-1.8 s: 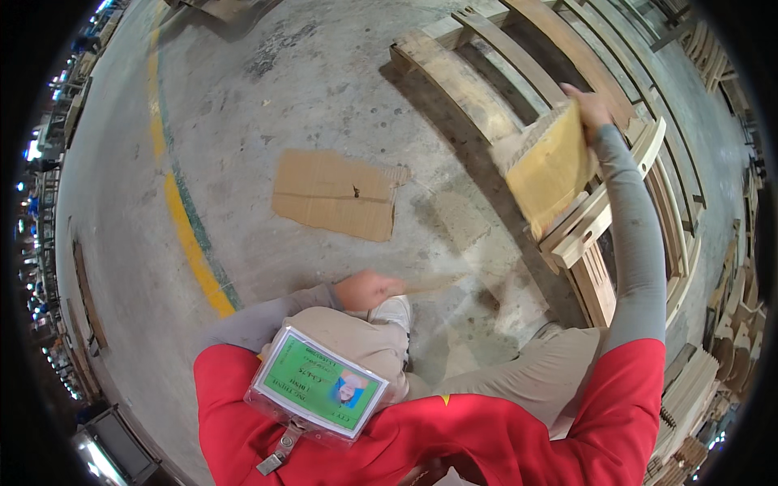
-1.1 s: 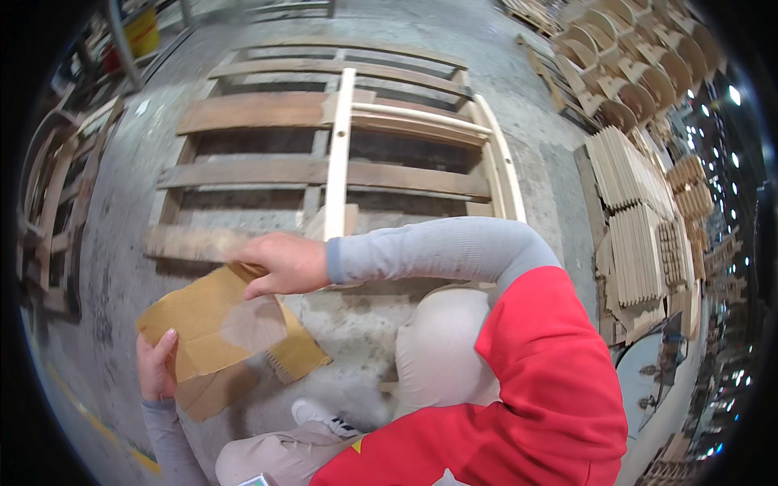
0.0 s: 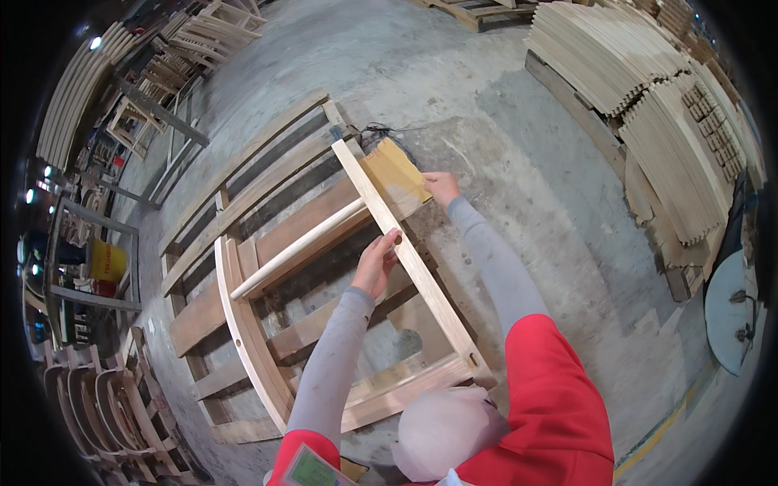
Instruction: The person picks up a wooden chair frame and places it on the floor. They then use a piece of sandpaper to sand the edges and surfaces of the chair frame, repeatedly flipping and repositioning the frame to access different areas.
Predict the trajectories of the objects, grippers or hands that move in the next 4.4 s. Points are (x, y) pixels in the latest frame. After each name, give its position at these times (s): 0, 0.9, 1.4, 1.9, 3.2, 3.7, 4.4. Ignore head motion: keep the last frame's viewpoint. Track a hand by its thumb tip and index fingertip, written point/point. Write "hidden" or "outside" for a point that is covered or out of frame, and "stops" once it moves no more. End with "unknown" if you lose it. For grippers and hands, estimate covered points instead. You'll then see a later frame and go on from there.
light wooden chair frame: (343, 304) (341, 312) (328, 321) (326, 336) (230, 377) stops
large yellow sheet with torn patch: (395, 177) (369, 186) (349, 184) stops
left hand: (394, 232)/(399, 234) (402, 229)/(406, 232) (247, 366)/(234, 351) (315, 452)/(303, 429) (221, 434)/(216, 433) (222, 439)/(216, 437) (216, 444)/(212, 443)
right hand: (421, 184)/(419, 175) (395, 193)/(399, 186) (442, 204)/(440, 200) (420, 247)/(420, 227) (257, 341)/(262, 330) (254, 354)/(258, 347) (246, 372)/(256, 364)

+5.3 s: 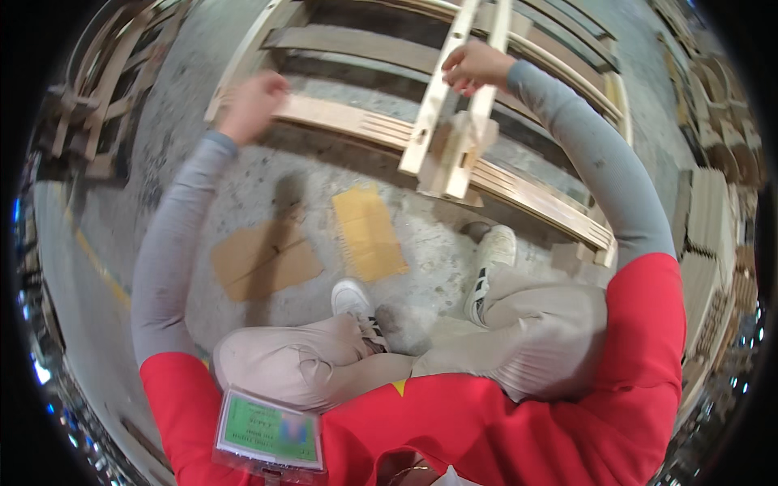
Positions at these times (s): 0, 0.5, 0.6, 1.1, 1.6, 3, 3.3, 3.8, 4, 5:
yellow cardboard sheet: (368, 234) (373, 234) (376, 233) (361, 220) (415, 146) stops
ragged brown cardboard piece: (459, 152) (459, 152) (459, 152) (459, 152) (459, 152) (488, 143) (476, 153) (466, 157) stops
left hand: (281, 101)/(278, 93) (353, 232)/(376, 190) (355, 230)/(374, 195) (336, 199)/(339, 187) (433, 203)/(430, 205) (456, 192)/(441, 190) (461, 193)/(443, 192) (457, 194)/(444, 193) (441, 193)/(433, 194) (411, 168)/(421, 181)
right hand: (441, 80)/(441, 75) (438, 85)/(437, 82) (447, 80)/(446, 79) (489, 96)/(488, 98) (495, 126)/(494, 126) (527, 177)/(535, 174) (518, 179)/(524, 177) (503, 165)/(504, 168) (500, 167)/(502, 169) (490, 160)/(491, 159)

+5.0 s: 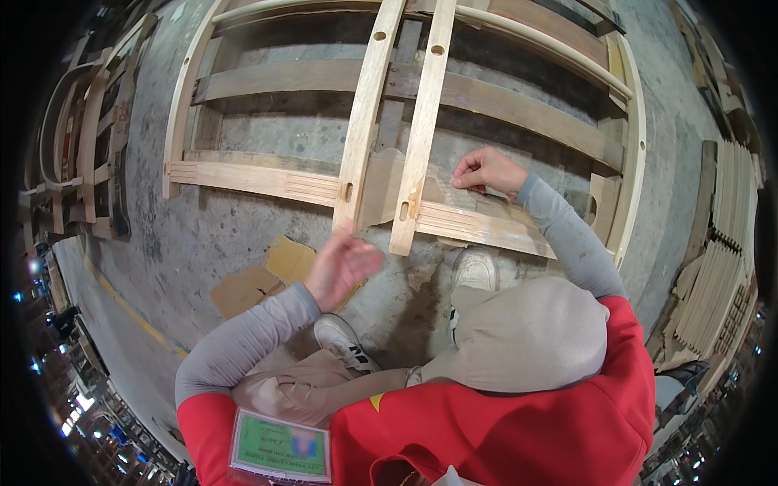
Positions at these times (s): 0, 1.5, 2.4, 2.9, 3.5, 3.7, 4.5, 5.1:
light wooden chair frame: (280, 87) (280, 87) (266, 98) (257, 98) stops
ragged brown cardboard piece: (419, 191) (408, 187) (408, 187) (404, 185) (402, 184) (401, 184) (384, 185) (381, 183)
left hand: (351, 224)/(370, 231) (388, 244)/(397, 241) (261, 187)/(248, 180) (374, 204)/(353, 168) (366, 195)/(353, 172) (376, 182)/(361, 157) (338, 172)/(339, 167) (362, 233)/(361, 227)
right hand: (457, 186)/(459, 183) (466, 238)/(470, 212) (472, 243)/(471, 214) (470, 241)/(470, 211) (472, 242)/(470, 211) (472, 241)/(470, 210) (471, 241)/(467, 211) (457, 224)/(458, 185)

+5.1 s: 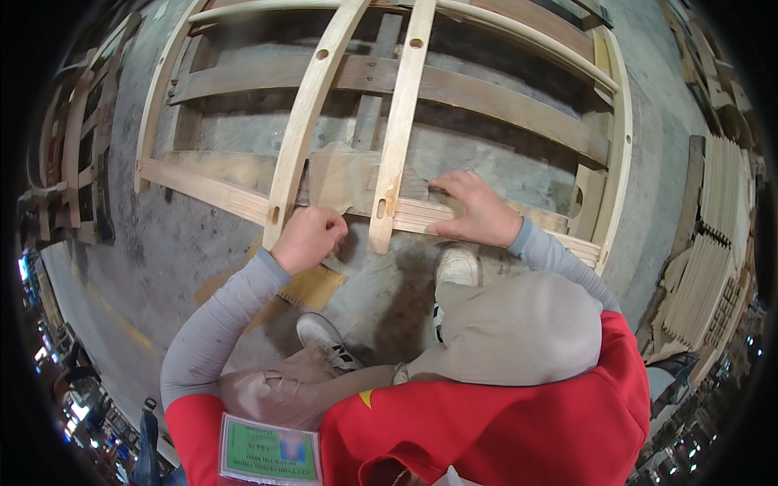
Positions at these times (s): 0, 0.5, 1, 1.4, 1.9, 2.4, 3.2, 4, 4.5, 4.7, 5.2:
light wooden chair frame: (237, 90) (237, 90) (237, 90) (234, 94) (233, 86) (243, 98) (226, 88) (247, 93) (255, 83) (255, 97) (257, 91)
light wooden chair frame: (513, 124) (510, 125) (513, 119) (512, 104) (520, 110) (504, 99) (492, 128) stops
ragged brown cardboard piece: (359, 180) (354, 183) (353, 190) (347, 198) stops
left hand: (340, 232)/(339, 225) (386, 244)/(393, 227) (379, 246)/(374, 229) (279, 248)/(269, 237) (293, 245)/(294, 231) (237, 221)/(246, 219) (174, 177)/(180, 174) (189, 181)/(194, 179) (189, 178)/(196, 174) (187, 182)/(195, 177) (210, 197)/(219, 195)
right hand: (436, 221)/(437, 182) (412, 175)/(413, 172) (409, 179)/(411, 174) (392, 139)/(391, 128) (391, 137)/(389, 122) (371, 90)/(386, 64) (339, 40)/(361, 25) (345, 57)/(384, 36) (362, 50)/(391, 30) (350, 57)/(381, 43) (359, 120)/(365, 117)

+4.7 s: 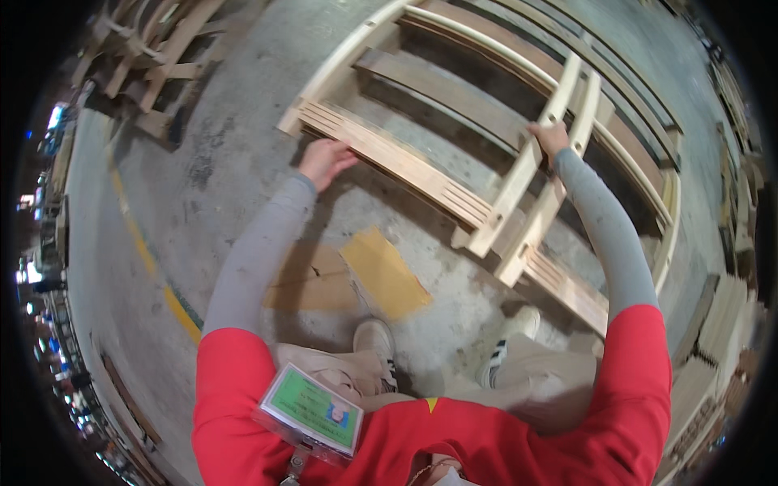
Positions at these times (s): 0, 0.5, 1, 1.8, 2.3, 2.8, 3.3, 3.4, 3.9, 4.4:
yellow cardboard sheet: (385, 273) (385, 273) (381, 246) (345, 219) (362, 209) (399, 292) (382, 292) (382, 292) (394, 285) (371, 246)
left hand: (337, 140)/(342, 141) (353, 167)/(355, 170) (358, 223)/(361, 217) (312, 209)/(309, 200) (354, 212)/(353, 197) (395, 264)/(387, 253) (383, 272)/(372, 276) (382, 271)/(372, 277) (366, 290)/(371, 288) (324, 272)/(319, 266)
right hand: (519, 124)/(538, 123) (551, 179)/(546, 178) (430, 259)/(434, 245) (363, 200)/(363, 205) (389, 235)/(405, 222) (401, 269)/(401, 266) (390, 260)/(394, 262) (384, 261)/(389, 263) (374, 247)/(378, 252) (390, 212)/(390, 213)

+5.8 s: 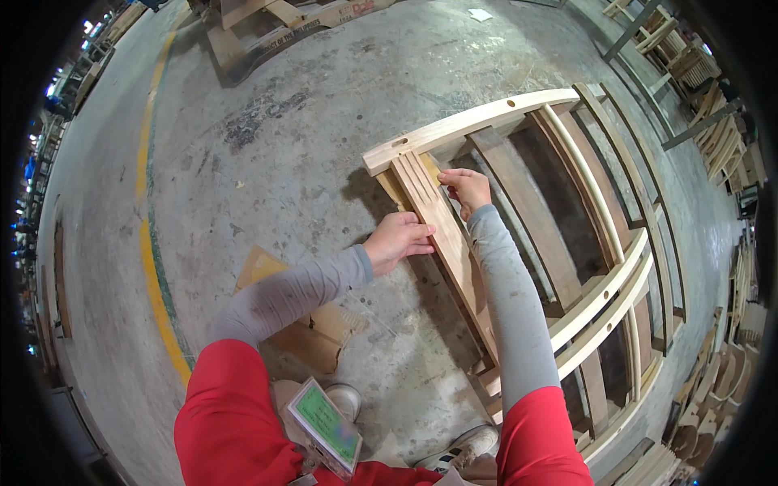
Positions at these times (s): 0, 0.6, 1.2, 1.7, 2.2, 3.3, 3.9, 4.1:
light wooden chair frame: (517, 219) (525, 237) (529, 233) (527, 220) (524, 211) stops
light wooden chair frame: (590, 364) (590, 364) (590, 364) (590, 364) (590, 364) (596, 389) stops
left hand: (433, 225)/(438, 225) (415, 208)/(408, 209) (378, 164)/(381, 142) (376, 159)/(375, 126) (563, 379)/(596, 342) (555, 353)/(574, 320) (555, 351)/(577, 320) (575, 352)/(577, 312)
right hand: (440, 176)/(443, 173) (487, 251)/(489, 245) (569, 302)/(603, 305) (592, 306)/(604, 303) (610, 438)/(617, 444) (592, 444)/(595, 439) (573, 446)/(570, 443) (594, 447)/(585, 444)

